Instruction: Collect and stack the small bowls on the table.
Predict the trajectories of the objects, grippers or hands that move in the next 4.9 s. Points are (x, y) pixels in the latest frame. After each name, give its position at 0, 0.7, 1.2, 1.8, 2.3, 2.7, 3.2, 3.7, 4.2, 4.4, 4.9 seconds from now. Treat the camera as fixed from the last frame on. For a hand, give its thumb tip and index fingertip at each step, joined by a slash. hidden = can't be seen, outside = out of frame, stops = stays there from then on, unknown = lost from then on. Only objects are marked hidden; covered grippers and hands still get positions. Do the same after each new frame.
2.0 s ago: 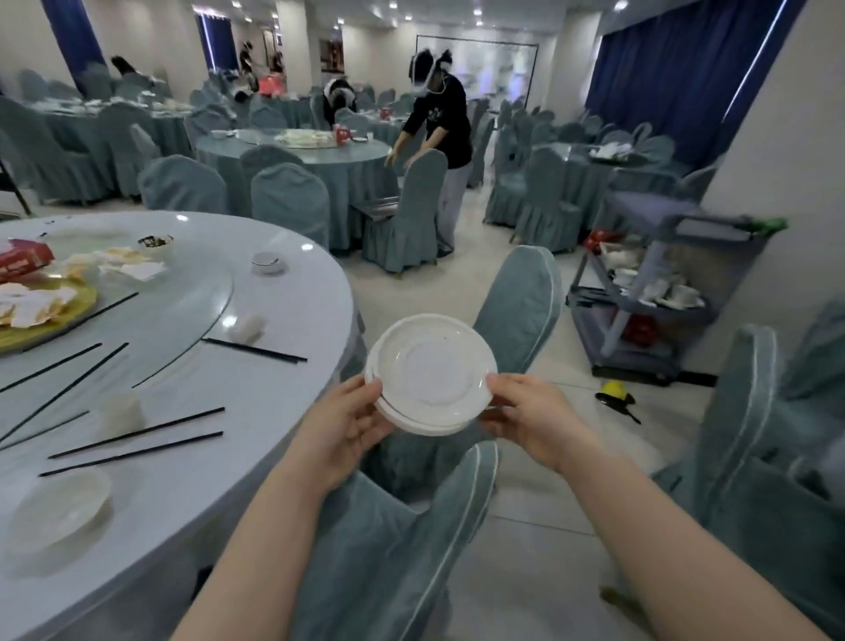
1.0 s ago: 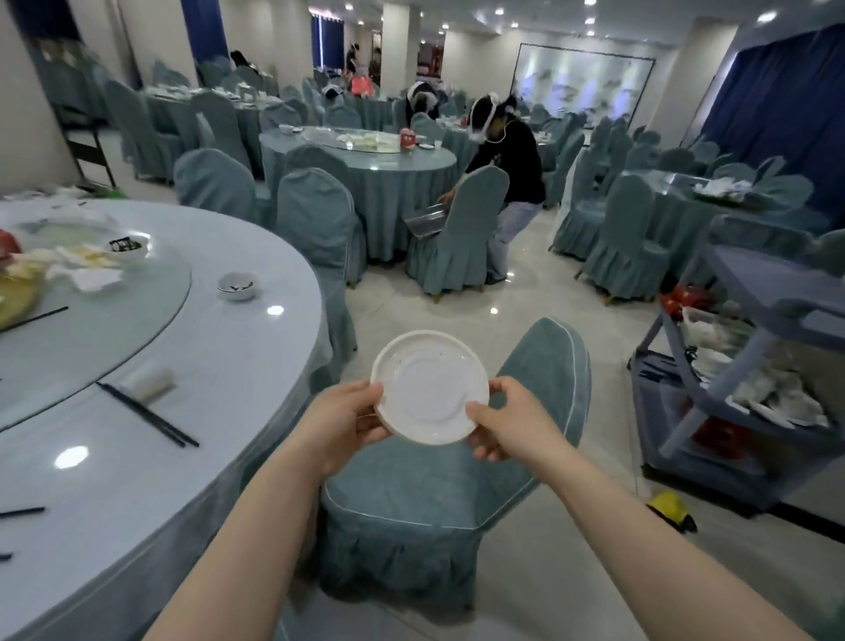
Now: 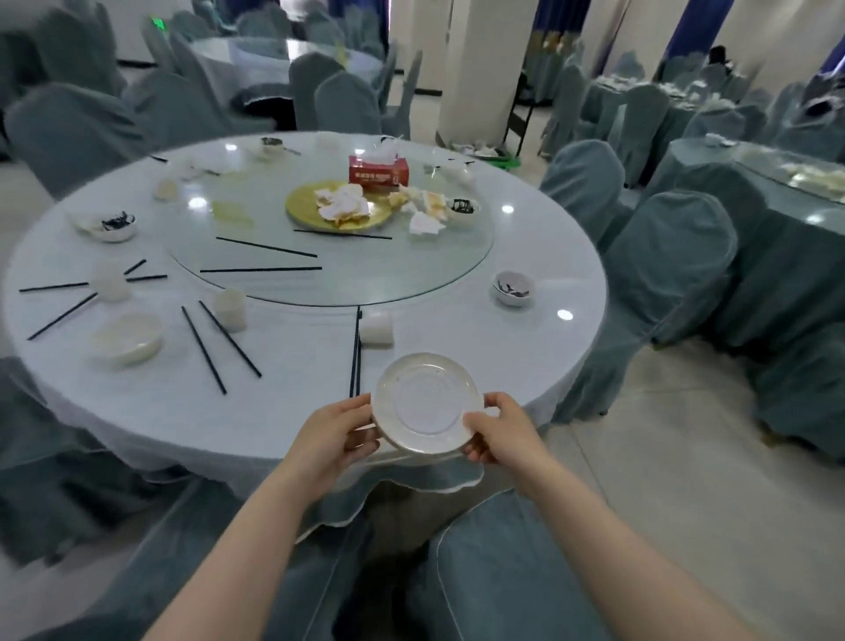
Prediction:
stack of small white plates: (426, 403) (476, 358) (469, 333) stops
white bowl with sauce patches: (512, 288) (512, 288) (512, 288) (513, 287) (431, 299) (301, 358) outside outside outside outside outside
left hand: (376, 412)/(386, 400) (378, 417)/(318, 373) (378, 425)/(316, 379) (378, 423)/(317, 377) (356, 408)/(306, 379) (238, 400)/(225, 395) outside outside outside outside outside
right hand: (469, 422)/(474, 403) (491, 372)/(494, 377) (518, 308)/(511, 323) (509, 299)/(505, 300) (449, 315)/(447, 325) (332, 368)/(339, 387) outside outside outside outside (57, 347)/(113, 361)

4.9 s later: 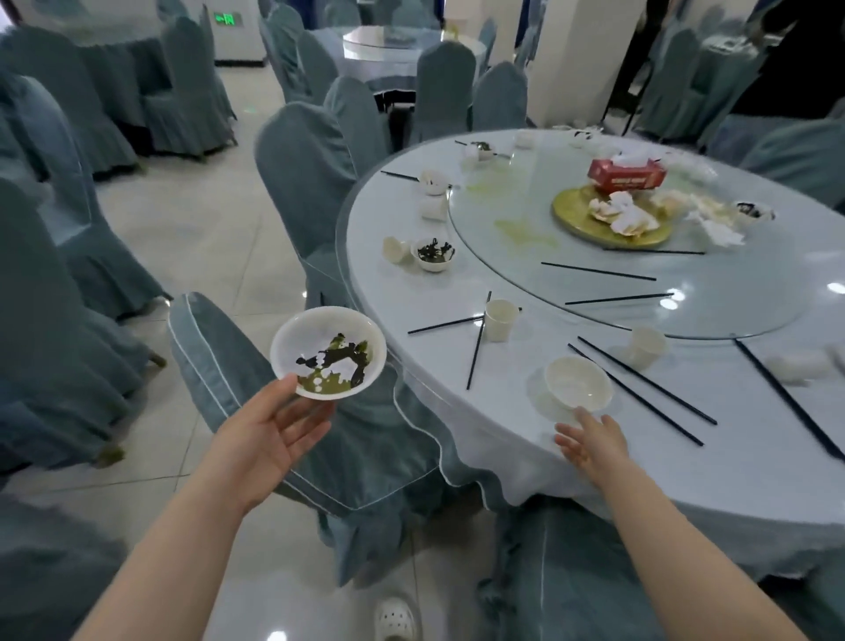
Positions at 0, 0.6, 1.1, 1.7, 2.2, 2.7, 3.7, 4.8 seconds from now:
white bowl with sauce patches: (327, 353) (338, 299) (196, 302) (43, 245) hidden hidden hidden hidden
empty white bowl: (577, 385) (505, 353) (295, 279) (131, 260) (165, 185) (230, 157) (364, 154) (371, 130)
white bowl with green and black sauce: (433, 255) (433, 255) (433, 255) (433, 255) (433, 255) (433, 255) (436, 252) (400, 141)
left hand: (299, 381)/(312, 375) (313, 317)/(325, 321) (174, 311)/(206, 308) (57, 259)/(95, 270) (127, 173)/(149, 184) (206, 149)/(214, 151) (347, 142)/(356, 156) (358, 120)/(364, 133)
right hand: (576, 408)/(600, 416) (515, 382)/(517, 369) (312, 299)/(303, 285) (146, 262)/(143, 237) (190, 189)/(177, 183) (254, 158)/(246, 162) (424, 258)/(432, 265) (398, 149)/(397, 145)

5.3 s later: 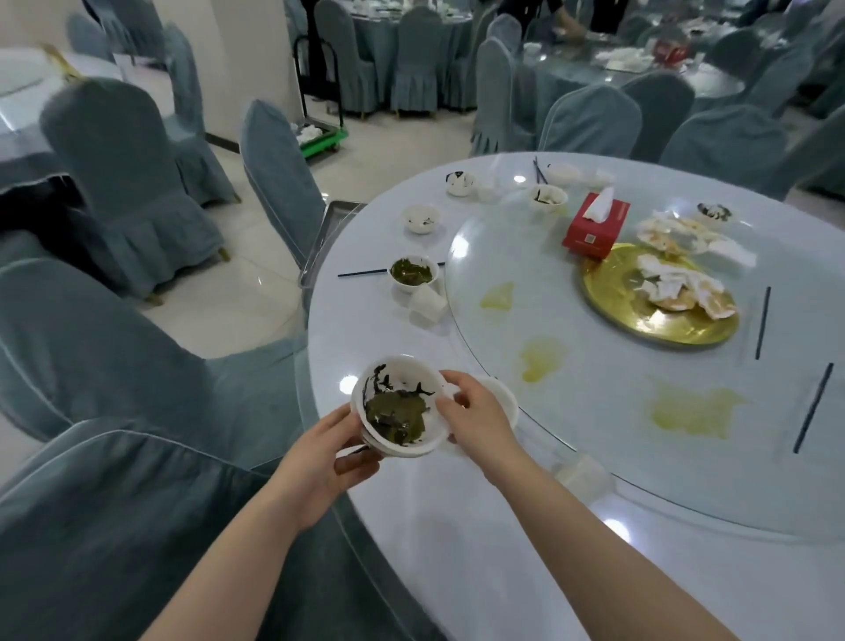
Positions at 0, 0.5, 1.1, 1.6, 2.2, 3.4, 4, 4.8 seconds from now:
white bowl with green and black sauce: (400, 404) (405, 408) (367, 405) (358, 414) (259, 448) hidden hidden hidden
white bowl with dark sauce: (499, 400) (499, 400) (499, 400) (478, 408) (349, 374) outside outside (80, 141)
white ceramic spoon: hidden hidden (437, 387) (432, 471) stops
left hand: (371, 412)/(380, 404) (379, 425)/(381, 403) (349, 422)/(349, 409) (339, 433)/(341, 421) (226, 478)/(229, 454) outside outside (30, 129)/(45, 136)
right hand: (438, 396)/(430, 374) (476, 376)/(463, 384) (448, 413)/(464, 426) (495, 420)/(504, 456) (383, 404)/(388, 424) outside outside (135, 170)/(132, 170)

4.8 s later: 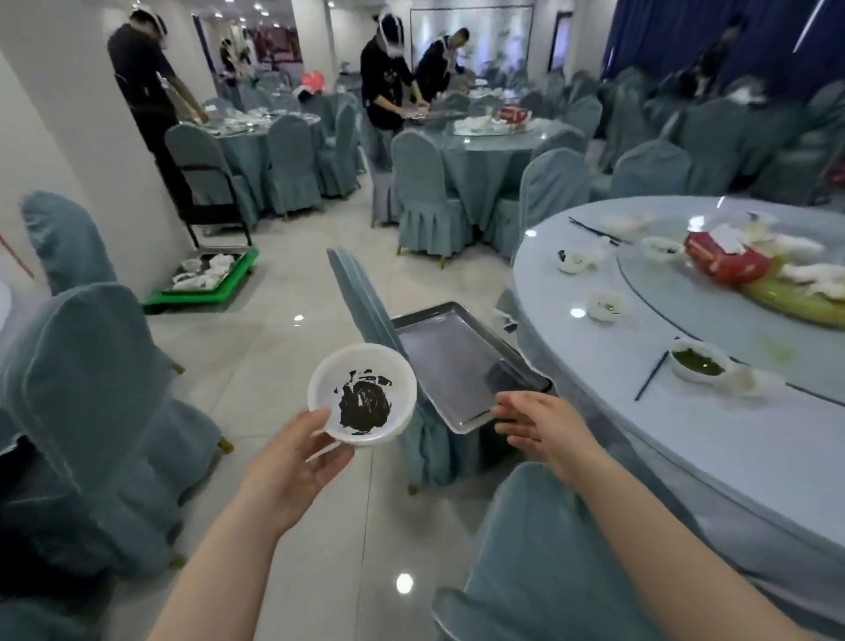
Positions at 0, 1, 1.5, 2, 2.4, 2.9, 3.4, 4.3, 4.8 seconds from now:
white bowl with dark sauce: (362, 394) (498, 267) (553, 257) (559, 252) hidden hidden hidden hidden hidden
white bowl with green sauce: (698, 361) (698, 361) (698, 356) (630, 285) (543, 252) (517, 255) (522, 258) (523, 243) (515, 229)
white ceramic spoon: hidden (602, 302) (602, 302) (602, 302) (602, 302) (602, 302) (600, 296) (578, 264) (571, 261)
left hand: (332, 413)/(338, 412) (481, 267)/(485, 273) (537, 255)/(536, 262) (543, 252)/(543, 253) (520, 237)/(526, 244) (504, 249)/(509, 252) (508, 256)/(514, 254) (511, 243)/(514, 241) (506, 229)/(507, 232)
right hand: (512, 395)/(497, 398) (629, 366)/(629, 370) (693, 366)/(679, 371) (629, 296)/(621, 297) (557, 259)/(556, 261) (522, 258)/(530, 256) (576, 286)/(576, 287) (589, 258)/(586, 258) (569, 253)/(568, 256)

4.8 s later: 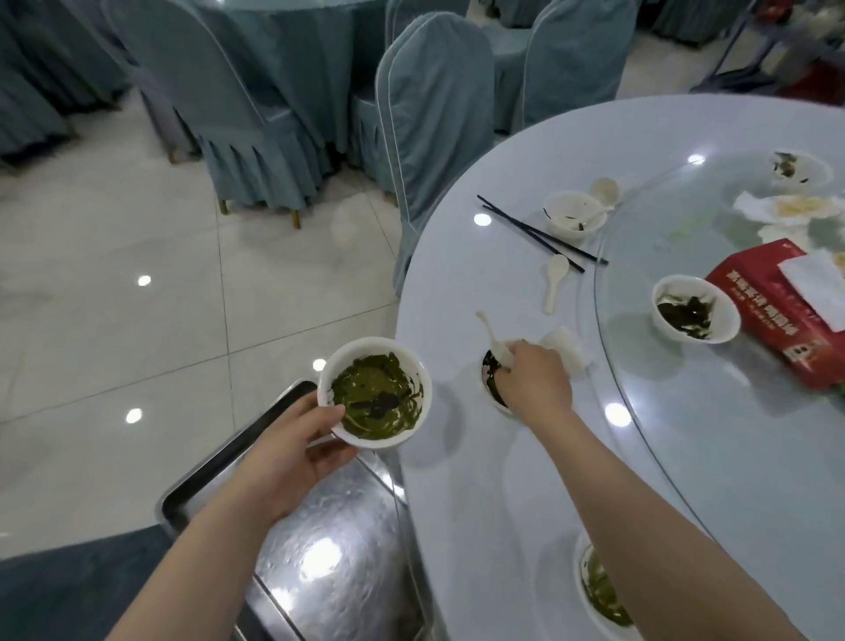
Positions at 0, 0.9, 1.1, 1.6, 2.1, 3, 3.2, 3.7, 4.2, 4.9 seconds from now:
white bowl with green sauce: (374, 393) (386, 382) (391, 399) (394, 446) (437, 537) outside hidden hidden hidden hidden
white bowl with dark green sauce: (494, 379) (494, 379) (494, 379) (554, 447) (630, 585) outside outside outside outside (19, 160)
white ceramic spoon: (518, 380) (490, 342) stops
white ceramic spoon: (496, 342) (483, 326) stops
left hand: (345, 412)/(353, 397) (359, 402)/(361, 386) (363, 416)/(370, 399) (367, 453)/(371, 439) (403, 522)/(410, 510) outside outside outside outside (19, 160)/(43, 168)
right hand: (511, 365)/(510, 368) (504, 327)/(500, 307) (539, 348)/(538, 338) (591, 461)/(595, 438) (654, 612)/(672, 602) outside outside outside outside (84, 170)/(85, 182)

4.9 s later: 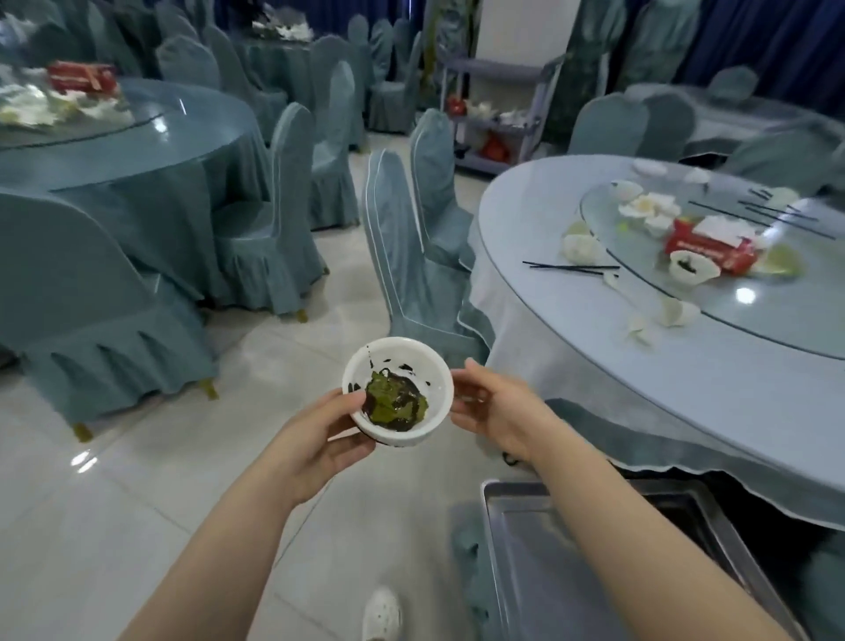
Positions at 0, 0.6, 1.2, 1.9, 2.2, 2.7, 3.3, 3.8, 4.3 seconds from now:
white bowl with dark green sauce: (397, 390) (454, 224) (516, 186) (540, 185) (548, 184) (529, 189) (543, 184) hidden hidden
white bowl with black specks: (582, 248) (582, 248) (582, 248) (582, 248) (582, 248) (584, 249) (569, 191) (613, 208) (644, 232)
white ceramic spoon: (587, 252) (587, 252) (587, 252) (582, 256) (604, 272) (617, 285) stops
left hand: (365, 398)/(370, 396) (436, 224)/(439, 229) (505, 180)/(504, 193) (529, 180)/(532, 185) (536, 178)/(537, 187) (518, 180)/(521, 191) (542, 169)/(546, 188) (607, 184)/(605, 201) (627, 222)/(629, 225)
right hand: (460, 360)/(442, 377) (543, 248)/(537, 252) (595, 240)/(592, 235) (587, 242)/(584, 246) (613, 268)/(605, 272) (580, 254)/(583, 263) (584, 192)/(577, 190) (623, 217)/(617, 220) (686, 269)/(667, 273)

